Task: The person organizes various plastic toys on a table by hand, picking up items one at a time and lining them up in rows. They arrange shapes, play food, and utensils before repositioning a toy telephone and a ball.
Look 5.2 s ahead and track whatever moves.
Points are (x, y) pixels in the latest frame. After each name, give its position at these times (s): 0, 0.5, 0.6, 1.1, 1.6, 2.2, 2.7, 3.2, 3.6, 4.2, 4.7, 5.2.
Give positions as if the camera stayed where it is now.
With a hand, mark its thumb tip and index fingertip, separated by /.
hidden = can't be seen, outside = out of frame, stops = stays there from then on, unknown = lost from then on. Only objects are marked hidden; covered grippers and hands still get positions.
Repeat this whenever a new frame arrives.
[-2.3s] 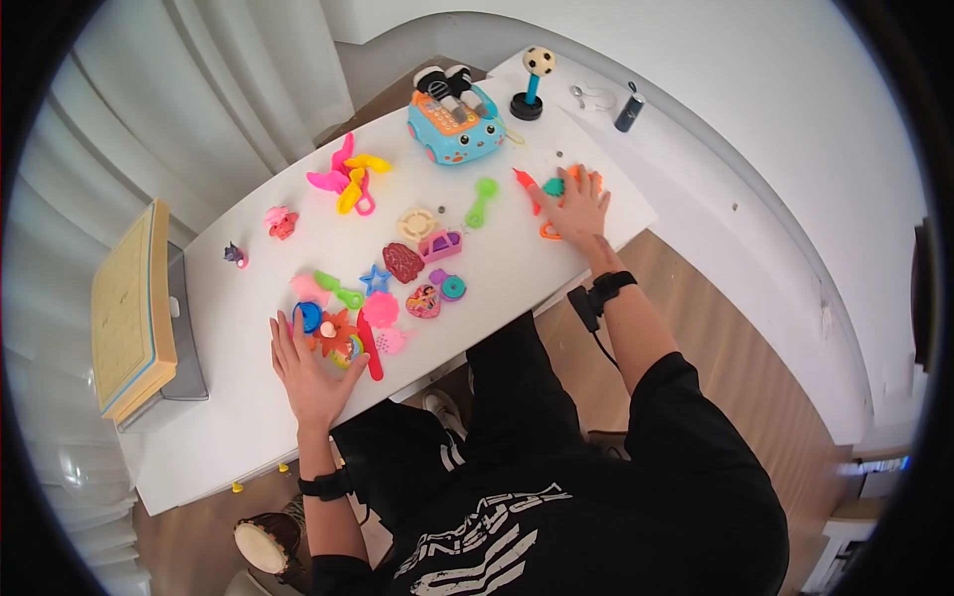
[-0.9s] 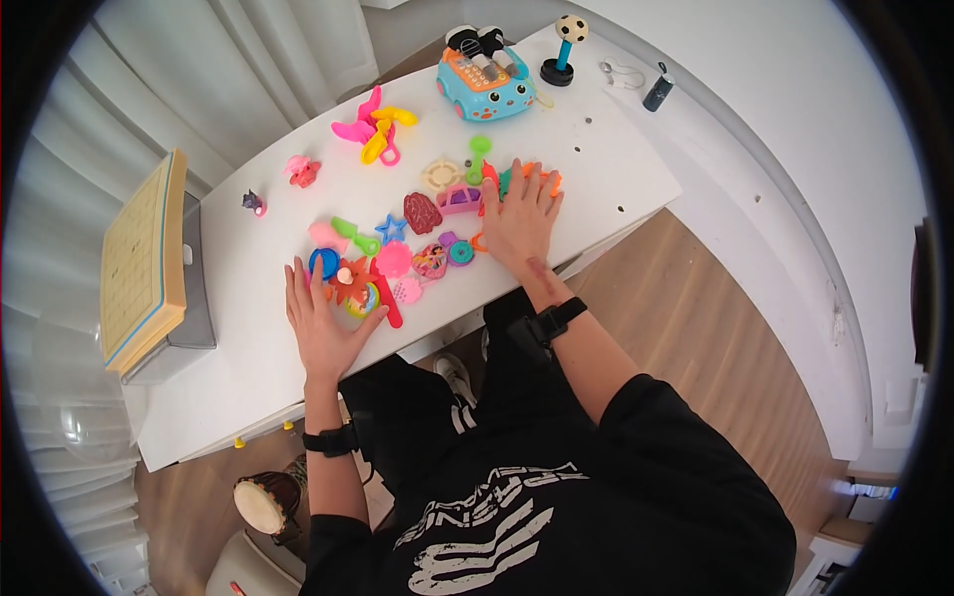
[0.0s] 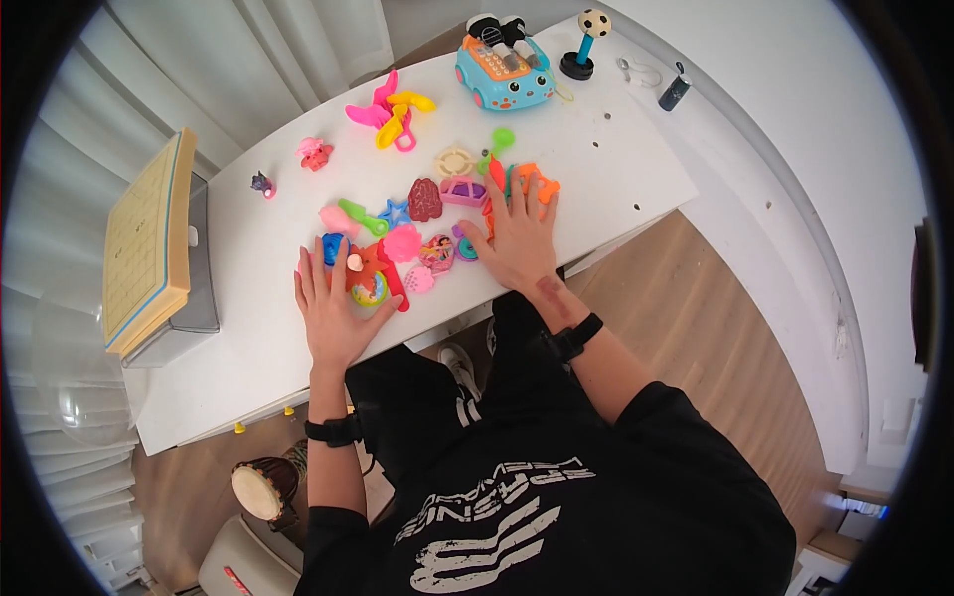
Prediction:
green toy spoon: (495, 149) (497, 152) (497, 152) (497, 152) (496, 147) (524, 146) (546, 156) (542, 157) (553, 157) (544, 168) (537, 173) (529, 179)
red toy chili: (496, 176) (466, 193) (460, 195) (436, 225) (438, 213) stops
teal animal shape: (510, 179) (481, 196) (475, 200) (460, 204) stops
orange animal cutter: (538, 183) (513, 196) (507, 199) (491, 204) (477, 197) (486, 204) stops
teal wheel: (468, 247) (444, 261) (440, 263) (424, 275) stops
pink and purple car shape: (462, 192) (438, 195) (433, 195) (420, 199) stops
dark red toy steak: (425, 200) (410, 197) (406, 193) (397, 190) stops
pink princess heart: (437, 253) (414, 259) (409, 259) (398, 259) stops
right hand: (462, 224)/(490, 172) (433, 245)/(463, 185) (427, 251)/(456, 190) (415, 257)/(445, 194) (457, 196)/(473, 161) (513, 177)/(511, 161) (542, 172)/(543, 160) (543, 170)/(549, 153) (539, 163)/(549, 166) (532, 164)/(538, 168) (519, 167)/(541, 194) (514, 177)/(541, 193)

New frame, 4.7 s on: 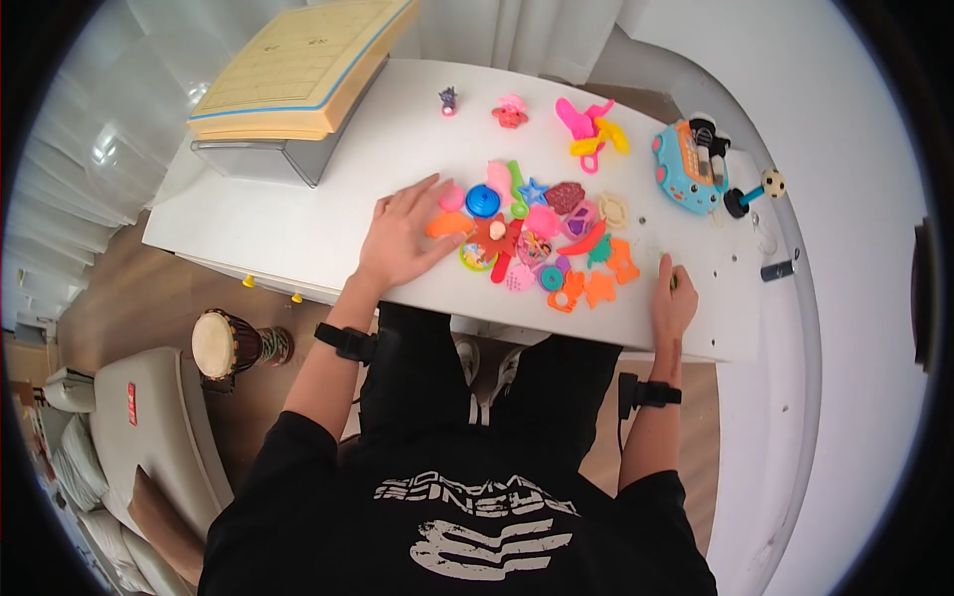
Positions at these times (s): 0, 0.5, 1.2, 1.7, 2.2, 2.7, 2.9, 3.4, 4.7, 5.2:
left hand: (461, 237)/(449, 182) (466, 239)/(458, 192) (618, 342)/(648, 320) (640, 348)/(654, 341) (607, 217)/(630, 205) (602, 172)/(580, 155) (608, 177)/(569, 163) (539, 182)/(515, 183) (649, 439)/(674, 381) (646, 372)/(615, 372)

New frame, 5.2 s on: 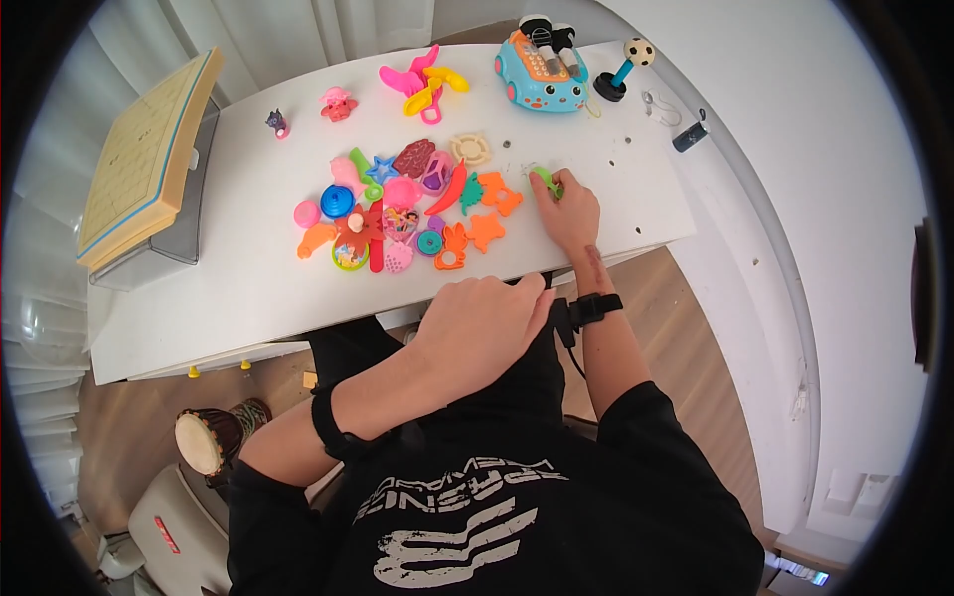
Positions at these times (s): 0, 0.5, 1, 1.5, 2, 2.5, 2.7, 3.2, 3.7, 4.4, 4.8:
green toy spoon: (547, 180) (547, 180) (547, 179) (548, 180) (547, 180) (548, 178) (553, 177) (552, 174) (549, 178) (313, 214) (267, 281)
left hand: (548, 298)/(515, 311) (498, 306)/(490, 308) (325, 194)/(307, 201) (368, 249)/(336, 191) (365, 248)/(331, 192) (364, 247)/(330, 191) (361, 246)/(329, 191) (361, 245)/(334, 191) (358, 240)/(329, 192) (361, 253)/(343, 218) (355, 244)/(332, 213)
right hand: (531, 175)/(551, 188) (531, 175)/(551, 187) (530, 174)/(548, 184) (532, 174)/(551, 187) (531, 173)/(550, 186) (530, 174)/(550, 180) (538, 174)/(551, 177) (547, 178)/(551, 178) (543, 179)/(549, 178) (300, 237)/(347, 200) (287, 289)/(301, 261)

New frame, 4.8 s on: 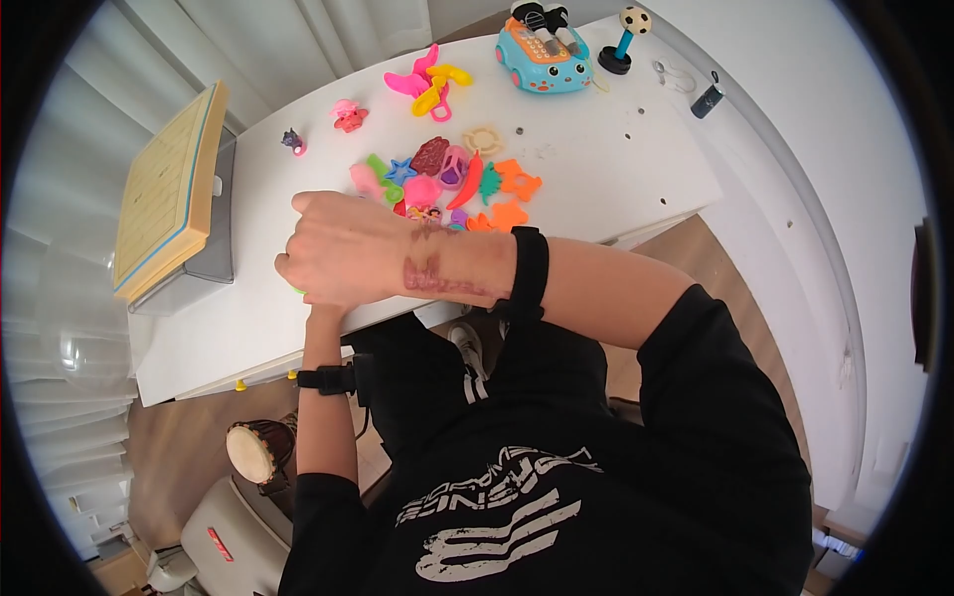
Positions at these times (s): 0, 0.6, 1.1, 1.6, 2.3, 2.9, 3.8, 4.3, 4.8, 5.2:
green toy spoon: (297, 289) hidden hidden hidden hidden hidden (298, 339) (297, 339) (308, 323) (361, 203)
left hand: (382, 246)/(357, 219) (393, 248)/(353, 197) (389, 246)/(352, 198) (390, 246)/(352, 199) (390, 246)/(352, 199) (389, 244)/(353, 198) (389, 243)/(352, 197) (389, 239)/(353, 197) (373, 228)/(358, 196) (387, 247)/(353, 203)
right hand: (316, 295)/(326, 267) (313, 337)/(302, 302) (316, 379)/(320, 378) (332, 416)/(338, 408) (335, 433)/(340, 430) (290, 370)/(293, 355) (320, 337)/(331, 302) (312, 363)/(338, 308) (331, 312)/(330, 280) (364, 233)/(362, 197)

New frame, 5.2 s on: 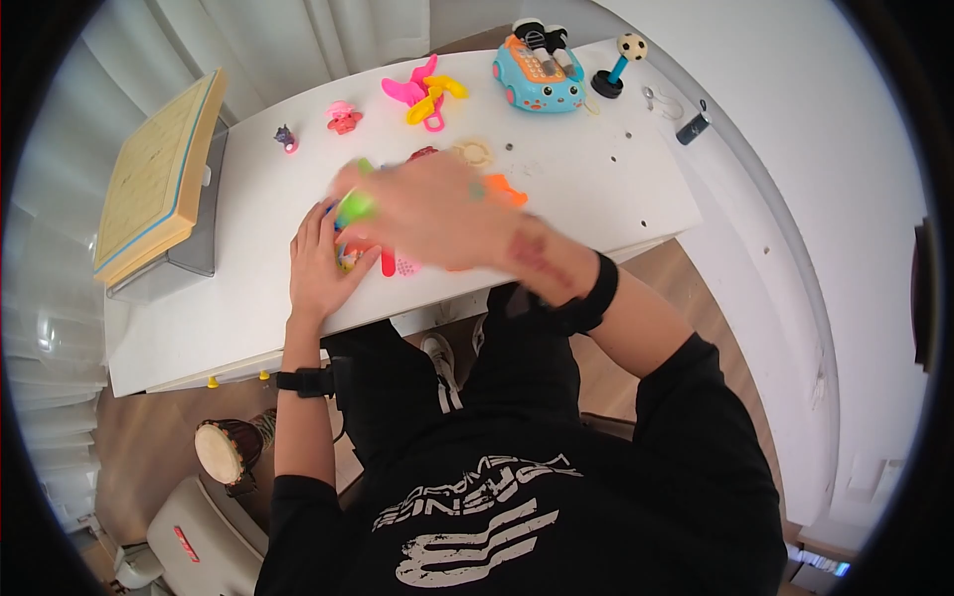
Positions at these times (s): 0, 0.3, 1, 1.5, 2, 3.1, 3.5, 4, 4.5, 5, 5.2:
green toy spoon: (355, 204) (537, 139) (542, 166) stops
left hand: (371, 252)/(341, 205) (373, 247)/(339, 204) (371, 245)/(341, 204) (370, 246)/(340, 200) (375, 251)/(339, 199) (371, 246)/(330, 194) (370, 243)/(314, 190) (359, 236)/(301, 191) (359, 236)/(308, 188) (355, 239)/(333, 198) (338, 231)/(316, 201)
right hand: (356, 234)/(357, 199) (537, 149)/(536, 126) (535, 173)/(545, 147) (534, 173)/(543, 154) stops

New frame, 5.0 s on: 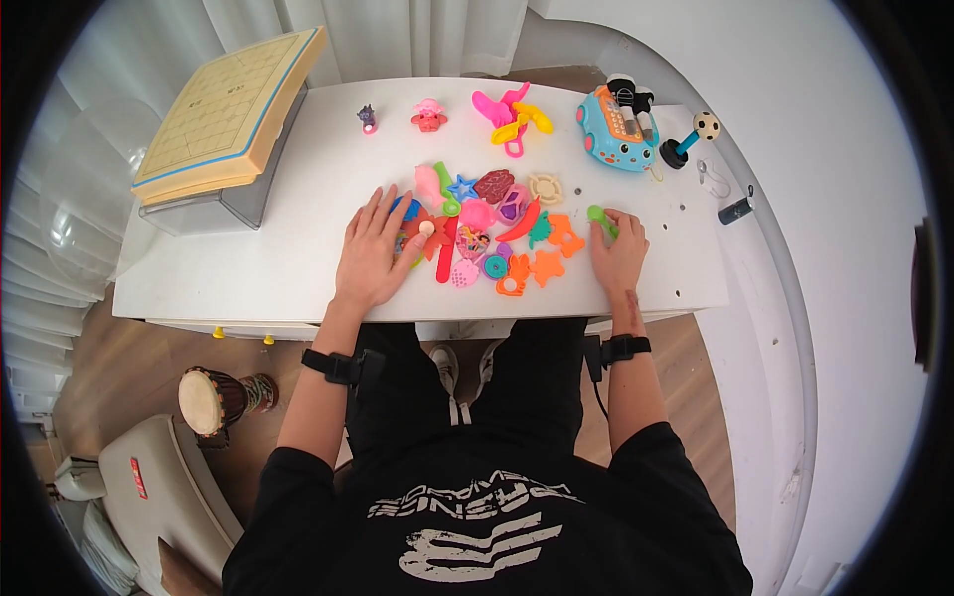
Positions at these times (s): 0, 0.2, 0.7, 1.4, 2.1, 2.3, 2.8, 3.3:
small round pink toy: hidden hidden hidden hidden (319, 255) (308, 260) (261, 278) (224, 294)
round blue lid: (405, 209) (391, 209) (362, 218) (356, 250) stops
left hand: (420, 238)/(408, 192) (404, 226)/(389, 189) (364, 218)/(356, 200) (366, 222)/(354, 199) (364, 273)/(349, 241) (353, 275)/(338, 243) (258, 289)/(239, 272) (315, 271)/(295, 231)

